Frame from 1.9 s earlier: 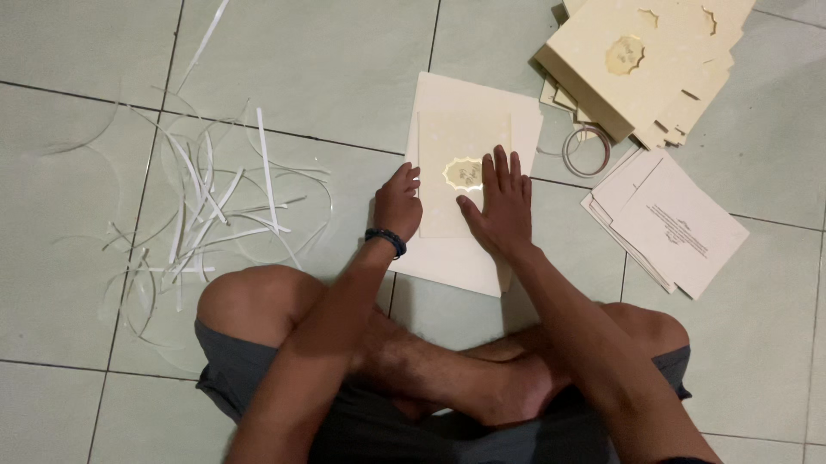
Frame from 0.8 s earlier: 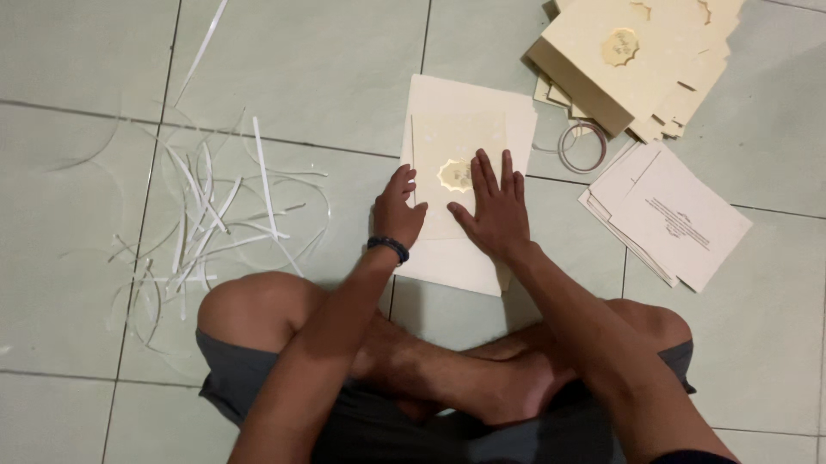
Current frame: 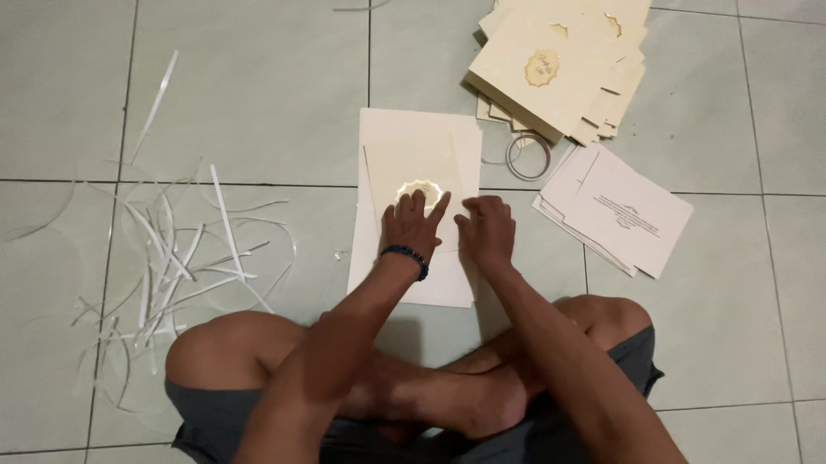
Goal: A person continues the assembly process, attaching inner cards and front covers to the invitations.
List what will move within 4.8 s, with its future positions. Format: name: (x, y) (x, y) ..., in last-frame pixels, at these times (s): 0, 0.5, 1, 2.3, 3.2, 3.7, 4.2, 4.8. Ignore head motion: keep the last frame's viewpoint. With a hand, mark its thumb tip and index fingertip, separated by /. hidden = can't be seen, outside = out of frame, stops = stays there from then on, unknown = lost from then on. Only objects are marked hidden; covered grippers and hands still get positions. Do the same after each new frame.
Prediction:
cream invitation cover with gold emblem: (417, 197) (416, 196) (416, 200) (419, 194) (569, 46) (574, 52) stops
left hand: (441, 250)/(445, 203) (438, 249)/(446, 211) (438, 250)/(445, 211) (426, 218)/(421, 192) (363, 226)/(357, 215) (383, 248)/(374, 242) (384, 244)/(377, 233) (386, 262)/(376, 237)
right hand: (461, 225)/(466, 212) (455, 176)/(470, 180) (452, 144)/(465, 152) (457, 254)/(472, 239) (598, 110)/(610, 107) (475, 223)/(488, 203) (478, 230)/(479, 217) (473, 222)/(476, 218)

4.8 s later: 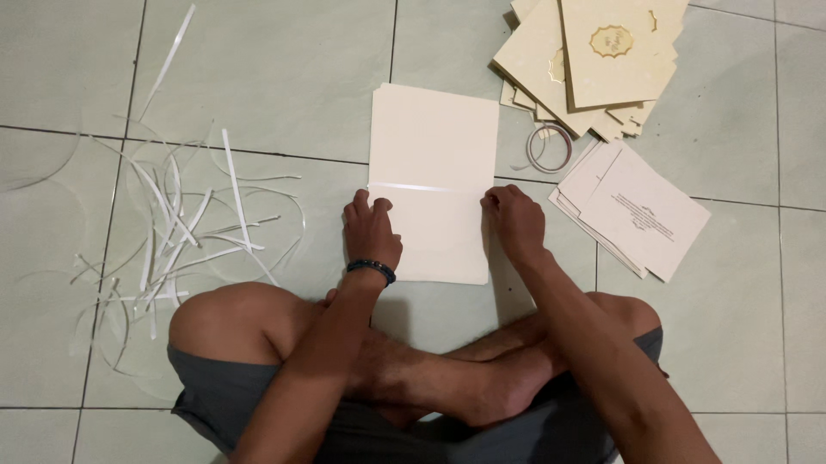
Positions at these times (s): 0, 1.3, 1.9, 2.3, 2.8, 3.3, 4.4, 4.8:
cream invitation cover with gold emblem: (430, 188) (430, 188) (430, 188) (430, 188) (430, 189) (431, 189) (433, 197) (433, 213)
thin white tape backing strip: (426, 188) (409, 188) hidden hidden hidden hidden hidden hidden
left hand: (396, 244)/(387, 218) (424, 257)/(396, 216) (401, 246)/(384, 212) (434, 270)/(430, 218) (433, 269)/(429, 219) (432, 270)/(428, 218) (433, 270)/(430, 217) (437, 264)/(419, 254)
right hand: (488, 210)/(491, 206) (434, 188)/(440, 177) (328, 220)/(315, 188) (461, 150)/(463, 108) (457, 157)/(459, 117) (460, 122)/(459, 113) (443, 197)/(430, 178) (413, 235)/(423, 198)

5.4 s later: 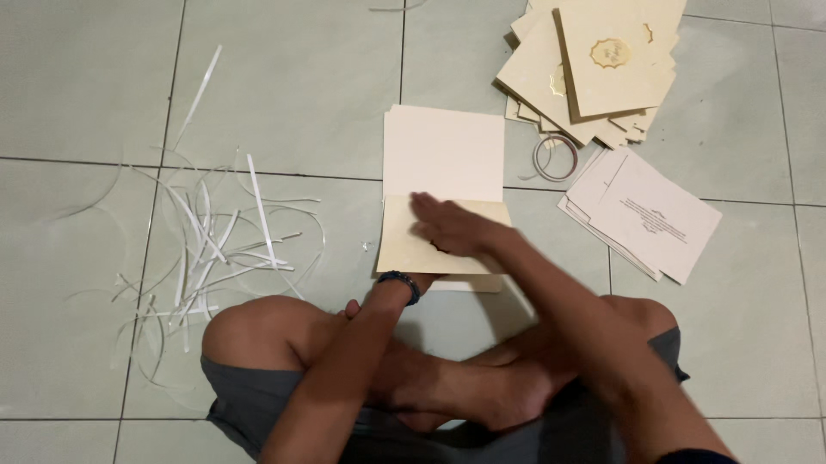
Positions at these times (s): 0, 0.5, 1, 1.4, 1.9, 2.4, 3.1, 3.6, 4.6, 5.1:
cream invitation cover with gold emblem: (445, 232) (444, 231) (446, 230) (441, 200) stops
white printed inner card: (656, 219) (656, 219) (656, 219) (656, 219) (654, 222) (718, 205) (447, 247) stops
left hand: (421, 294)/(407, 276) (434, 289)/(417, 267) (448, 285)/(427, 258) (446, 281)/(431, 226) (439, 275)/(438, 233) (424, 243)/(426, 221) (399, 219)/(389, 215) (392, 217)/(385, 216) (382, 214)/(383, 217) (380, 211)/(383, 218)
right hand: (412, 231)/(410, 202) (399, 225)/(393, 202) (522, 240)/(497, 209) (501, 201)/(497, 194) (653, 253)/(715, 271) (773, 244)/(774, 235) (491, 234)/(503, 247) (492, 226)/(497, 233) (493, 221)/(496, 227) (492, 218)/(497, 225)

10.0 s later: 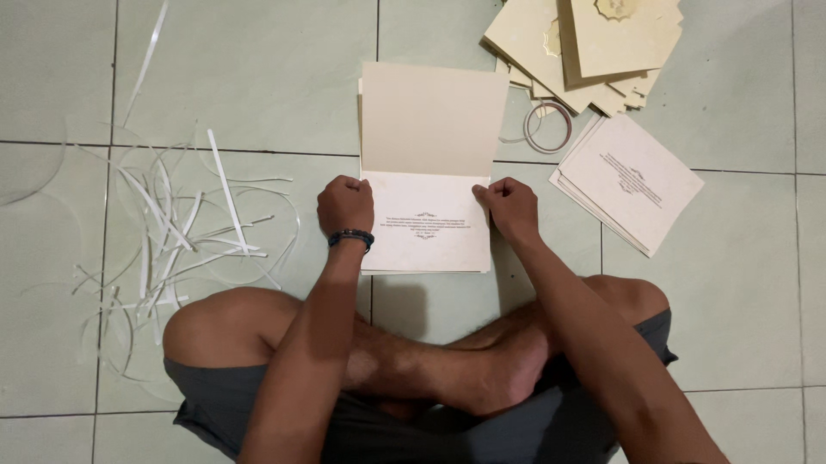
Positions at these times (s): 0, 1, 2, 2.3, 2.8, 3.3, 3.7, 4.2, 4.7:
cream invitation cover with gold emblem: (427, 174) (427, 174) (453, 154) (462, 159) (436, 178) (430, 179) stops
white printed inner card: (426, 223) (428, 224) (425, 192) (417, 175) hidden hidden hidden hidden hidden
left hand: (362, 191)/(363, 197) (413, 221)/(407, 196) (407, 231)/(404, 204) (414, 237)/(404, 202) (383, 208)/(388, 183) (387, 216)/(390, 187) (384, 215)/(393, 193) (379, 207)/(389, 189) (384, 216)/(389, 189)
right hand: (477, 197)/(489, 205) (466, 221)/(455, 198) (519, 111)/(530, 104) (544, 144)/(526, 135) (437, 214)/(455, 158) (430, 211)/(448, 162) (429, 209)/(445, 164) (425, 206)/(445, 163) (422, 211)/(444, 166)

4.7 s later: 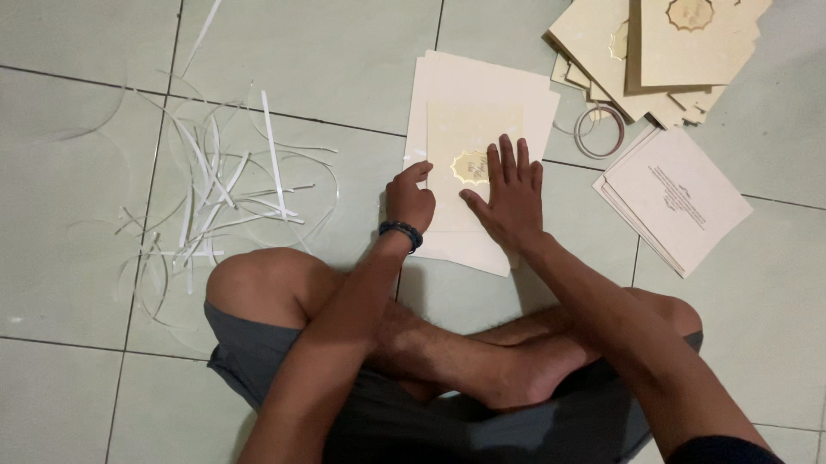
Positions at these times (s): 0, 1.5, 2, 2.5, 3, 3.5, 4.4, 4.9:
cream invitation cover with gold emblem: (474, 168) (471, 167) (471, 166) (472, 168) (470, 167) (477, 172) (518, 132) outside
left hand: (424, 197)/(432, 170) (490, 220)/(501, 184) (489, 217)/(500, 184) (490, 219)/(501, 183) (473, 219)/(481, 177) (451, 191)/(453, 165) (452, 183)/(446, 169) (415, 188)/(412, 177)
right hand: (463, 196)/(491, 154) (510, 167)/(523, 175) (518, 108)/(534, 116) (518, 209)/(534, 216) (520, 249)/(528, 238) (520, 228)/(541, 222) (573, 179)/(586, 163) (652, 98)/(671, 90)

